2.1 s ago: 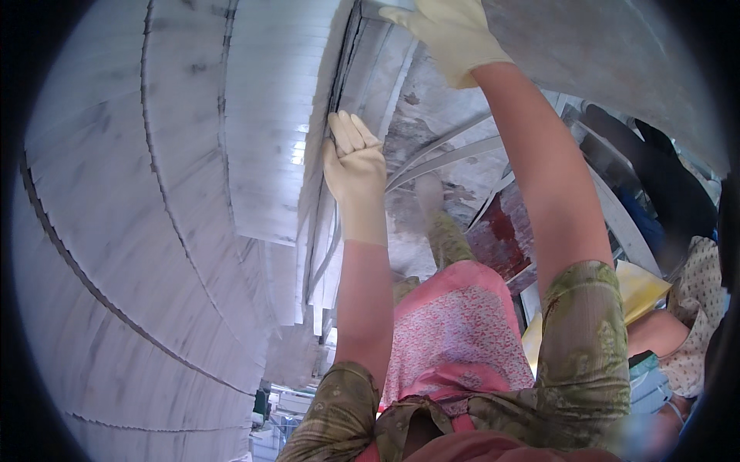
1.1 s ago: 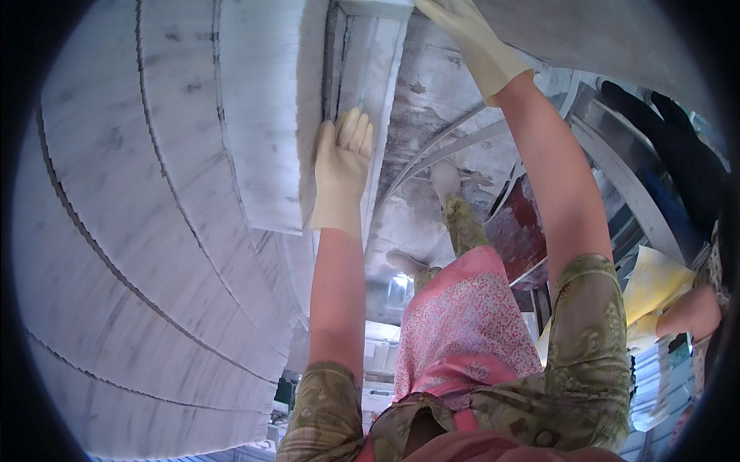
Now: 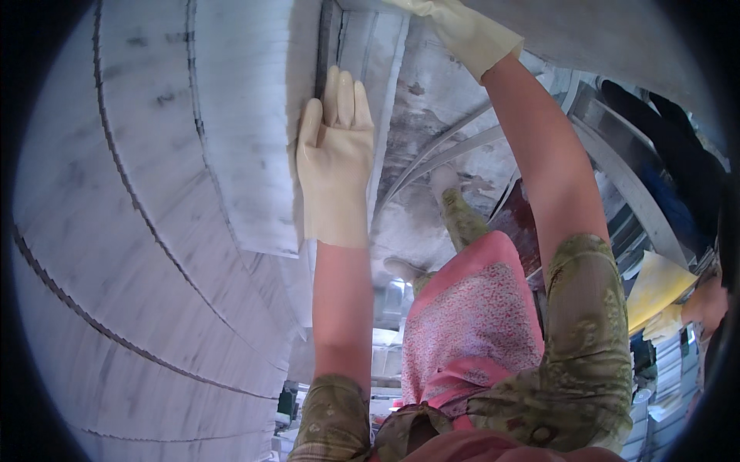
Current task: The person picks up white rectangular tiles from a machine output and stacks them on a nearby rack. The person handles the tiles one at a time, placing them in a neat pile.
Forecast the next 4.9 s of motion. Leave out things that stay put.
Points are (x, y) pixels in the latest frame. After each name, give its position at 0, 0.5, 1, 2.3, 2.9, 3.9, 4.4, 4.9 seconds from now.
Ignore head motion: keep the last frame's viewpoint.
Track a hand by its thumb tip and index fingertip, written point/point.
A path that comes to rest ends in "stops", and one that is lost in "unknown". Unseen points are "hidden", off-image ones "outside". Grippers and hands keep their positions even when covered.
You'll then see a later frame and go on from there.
left hand: (308, 106)/(321, 82) (300, 105)/(320, 86) (322, 109)/(339, 104) (315, 55)/(322, 35) (309, 46)/(320, 31) (306, 44)/(317, 33) (350, 56)/(349, 49) (334, 215)/(323, 208)
right hand: outside (433, 17)/outside (421, 43)/outside outside outside outside outside (508, 136)/(508, 131)

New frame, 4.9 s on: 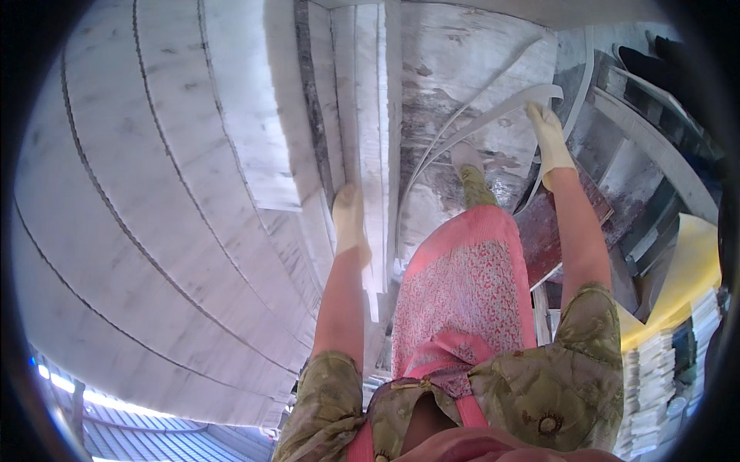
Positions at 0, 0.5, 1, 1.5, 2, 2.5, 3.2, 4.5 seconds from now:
left hand: (358, 189)/(350, 184) (367, 262)/(358, 250) (422, 339)/(422, 328) (513, 380)/(514, 376) (570, 398)/(574, 393) (592, 393)/(596, 386) (614, 379)/(617, 372) (611, 377)/(614, 370)
right hand: (526, 104)/(527, 102) (521, 193)/(517, 175) (478, 368)/(477, 356) (533, 366)/(531, 359) (583, 352)/(582, 344) (601, 359)/(604, 358) (609, 359)/(623, 359) (618, 353)/(633, 354)

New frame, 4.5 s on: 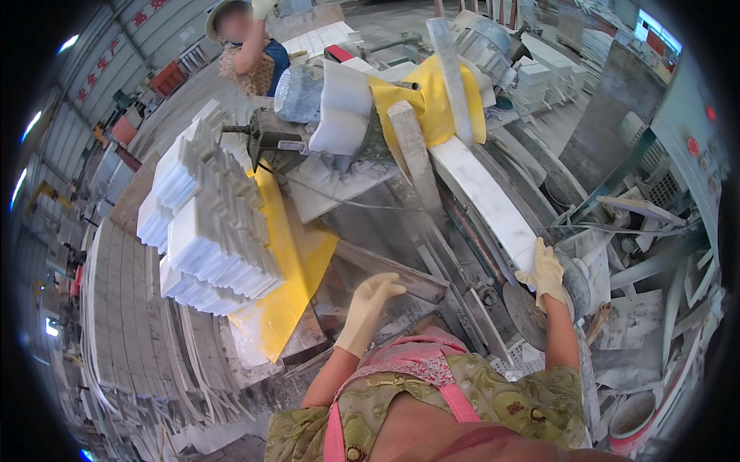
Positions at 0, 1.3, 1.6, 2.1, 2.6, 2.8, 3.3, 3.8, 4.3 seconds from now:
small stack of white tiles: (536, 268) (308, 329) (265, 342) (249, 324) (250, 321) (250, 323) (251, 323) (249, 321) (251, 332)
white rectangular tile: hidden (512, 267) (512, 267) (529, 264) (521, 243) (521, 237) (506, 223) (384, 282) (268, 334)
left hand: (388, 282)/(394, 277) (334, 325)/(318, 304) (277, 336)/(262, 327) (267, 324)/(254, 322) (264, 324)/(256, 326) (264, 325)/(256, 326) (263, 326)/(253, 326) (267, 321)/(260, 323) (270, 326)/(269, 327)
right hand: (520, 278)/(542, 239) (333, 347)/(303, 309) (293, 363)/(262, 330) (520, 273)/(521, 243) (515, 262)/(520, 236) (515, 249)/(511, 227) (501, 235)/(495, 210) (390, 268)/(395, 263) (274, 330)/(282, 319)

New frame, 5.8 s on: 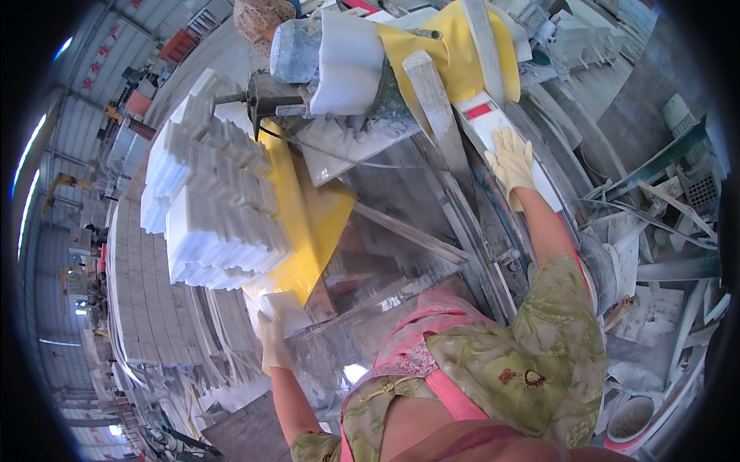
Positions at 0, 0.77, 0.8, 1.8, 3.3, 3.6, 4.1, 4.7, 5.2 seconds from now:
white rectangular tile: (512, 162) (551, 232) (551, 233) (539, 200) hidden hidden hidden hidden hidden
white rectangular tile: hidden hidden hidden hidden (529, 173) (529, 173) (529, 173) (538, 195) (533, 202)
left hand: (279, 308)/(261, 307) (278, 298)/(266, 294) (278, 298)/(265, 294) (279, 301)/(265, 298) (284, 301)/(267, 296) (283, 305)/(263, 300) (278, 308)/(260, 303) (281, 301)/(267, 294) (279, 301)/(268, 293)
right hand: (489, 154)/(497, 130) (547, 242)/(548, 207) (547, 240)/(548, 206) (532, 195)/(528, 178) (329, 292)/(320, 267) (473, 147)/(484, 132) (476, 145)/(486, 121) (505, 182)/(513, 156) (530, 203)/(526, 174)

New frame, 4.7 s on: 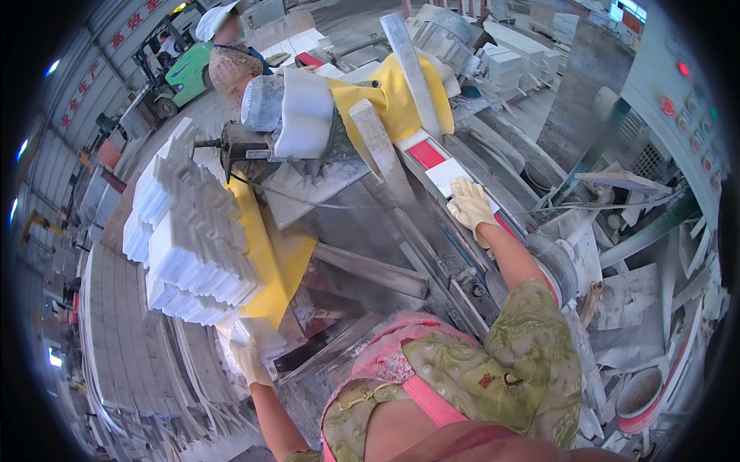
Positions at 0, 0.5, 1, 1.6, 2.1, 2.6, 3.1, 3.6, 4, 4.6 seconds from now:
small stack of white tiles: (253, 335) (254, 335) (254, 338) (257, 337) (258, 330) (258, 327) (260, 327) (258, 323) (262, 328) (256, 317)
white rectangular tile: (478, 206) (473, 210) (452, 180) (440, 167) (254, 321) (244, 331) hidden hidden hidden hidden
left hand: (253, 333)/(240, 329) (252, 332)/(241, 327) (253, 334)/(237, 332) (260, 334)/(241, 337) (264, 322)/(247, 336) (260, 324)/(254, 340) (278, 330)/(240, 345) (271, 339)/(236, 319) (251, 346)/(249, 339) (273, 331)/(234, 324)
right hand: (450, 205)/(454, 182) (475, 218)/(467, 193) (462, 205)/(451, 175) (451, 175)/(457, 163) (279, 297)/(291, 294) (275, 341)/(271, 313) (279, 307)/(261, 305) (269, 320)/(262, 308) (248, 300)/(248, 306) unknown

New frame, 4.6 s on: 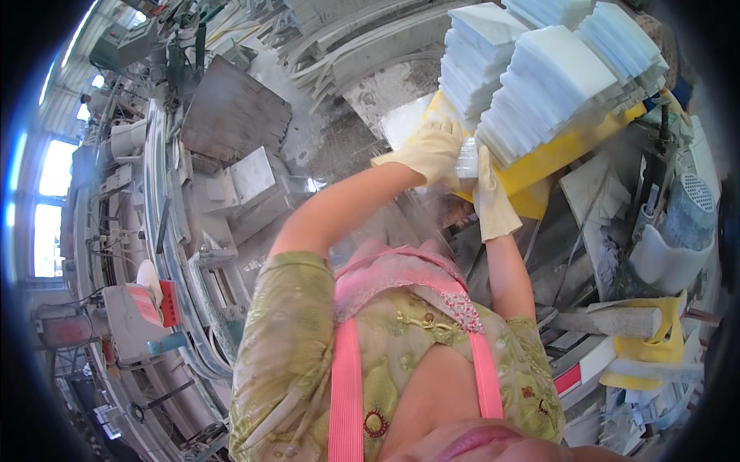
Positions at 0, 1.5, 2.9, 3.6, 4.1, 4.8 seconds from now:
small stack of white tiles: (465, 159) (255, 96) outside stops
left hand: (449, 182)/(450, 127) (261, 97)/(248, 95) outside outside (387, 5)/outside (368, 25)/(371, 20)

